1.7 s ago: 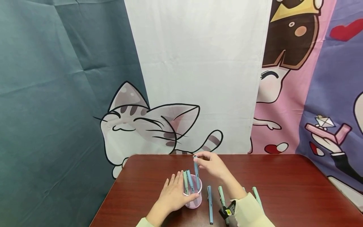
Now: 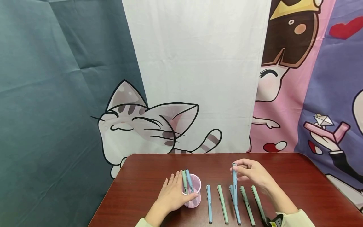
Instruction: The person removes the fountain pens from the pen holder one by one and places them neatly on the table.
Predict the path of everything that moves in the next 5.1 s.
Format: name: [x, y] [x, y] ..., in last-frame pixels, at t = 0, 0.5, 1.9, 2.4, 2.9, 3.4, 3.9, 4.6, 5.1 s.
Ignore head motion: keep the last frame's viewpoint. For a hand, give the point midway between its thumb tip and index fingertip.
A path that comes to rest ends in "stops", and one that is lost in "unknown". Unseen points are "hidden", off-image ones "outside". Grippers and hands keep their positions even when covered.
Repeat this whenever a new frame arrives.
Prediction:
blue fountain pen: [235, 185] [246, 190] [278, 202] [281, 205] [280, 204] [277, 204] stops
right hand: [233, 168] [242, 173] [263, 181] [266, 186] [266, 188] stops

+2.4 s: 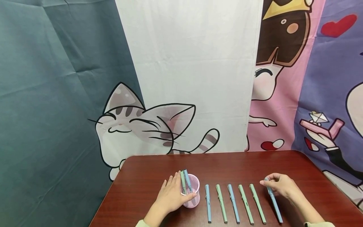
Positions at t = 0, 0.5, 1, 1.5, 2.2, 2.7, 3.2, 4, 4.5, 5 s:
blue fountain pen: [274, 201] [273, 200] [271, 200] [270, 201] [270, 201] [269, 201] [268, 201] [266, 198] stops
right hand: [264, 184] [264, 186] [265, 188] [264, 188] [262, 188] [262, 189] [262, 188] [262, 178] [248, 169] [233, 168]

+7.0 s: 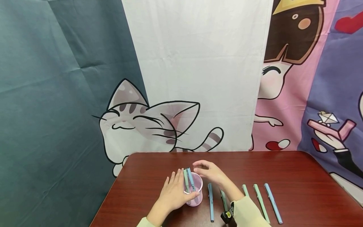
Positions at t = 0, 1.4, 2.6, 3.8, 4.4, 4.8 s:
blue fountain pen: [193, 183] [193, 183] [194, 180] [205, 169] [218, 171] [227, 175]
right hand: [193, 169] [187, 171] [190, 167] [204, 153] [217, 154] [225, 157]

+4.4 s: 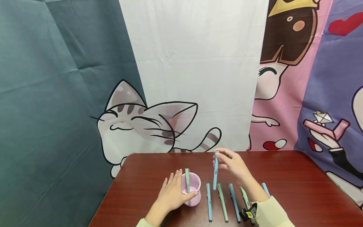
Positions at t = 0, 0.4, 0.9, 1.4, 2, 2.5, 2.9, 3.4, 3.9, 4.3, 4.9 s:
blue fountain pen: [216, 171] [225, 174] [233, 178] [239, 181] [253, 186] [264, 190] [272, 194] [281, 197] [285, 201] [285, 204] [283, 204]
right hand: [215, 154] [223, 156] [230, 160] [237, 163] [250, 167] [261, 170] [267, 173] [275, 179] [277, 184] [277, 187] [273, 186]

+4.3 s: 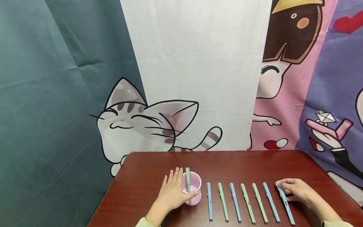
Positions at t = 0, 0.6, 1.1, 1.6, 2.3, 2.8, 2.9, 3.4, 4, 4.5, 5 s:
right hand: [279, 187] [274, 186] [273, 186] [274, 187] [273, 187] [274, 182] [270, 176] [253, 168] [232, 165] [216, 166] [205, 167]

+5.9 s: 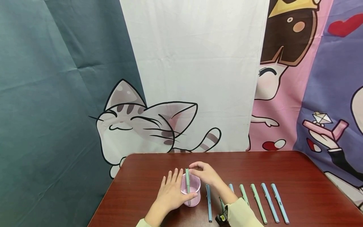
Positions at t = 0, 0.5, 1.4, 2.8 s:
green fountain pen: [188, 185] [188, 184] [201, 172] [273, 186]
right hand: [189, 171] [187, 173] [202, 156] [263, 169]

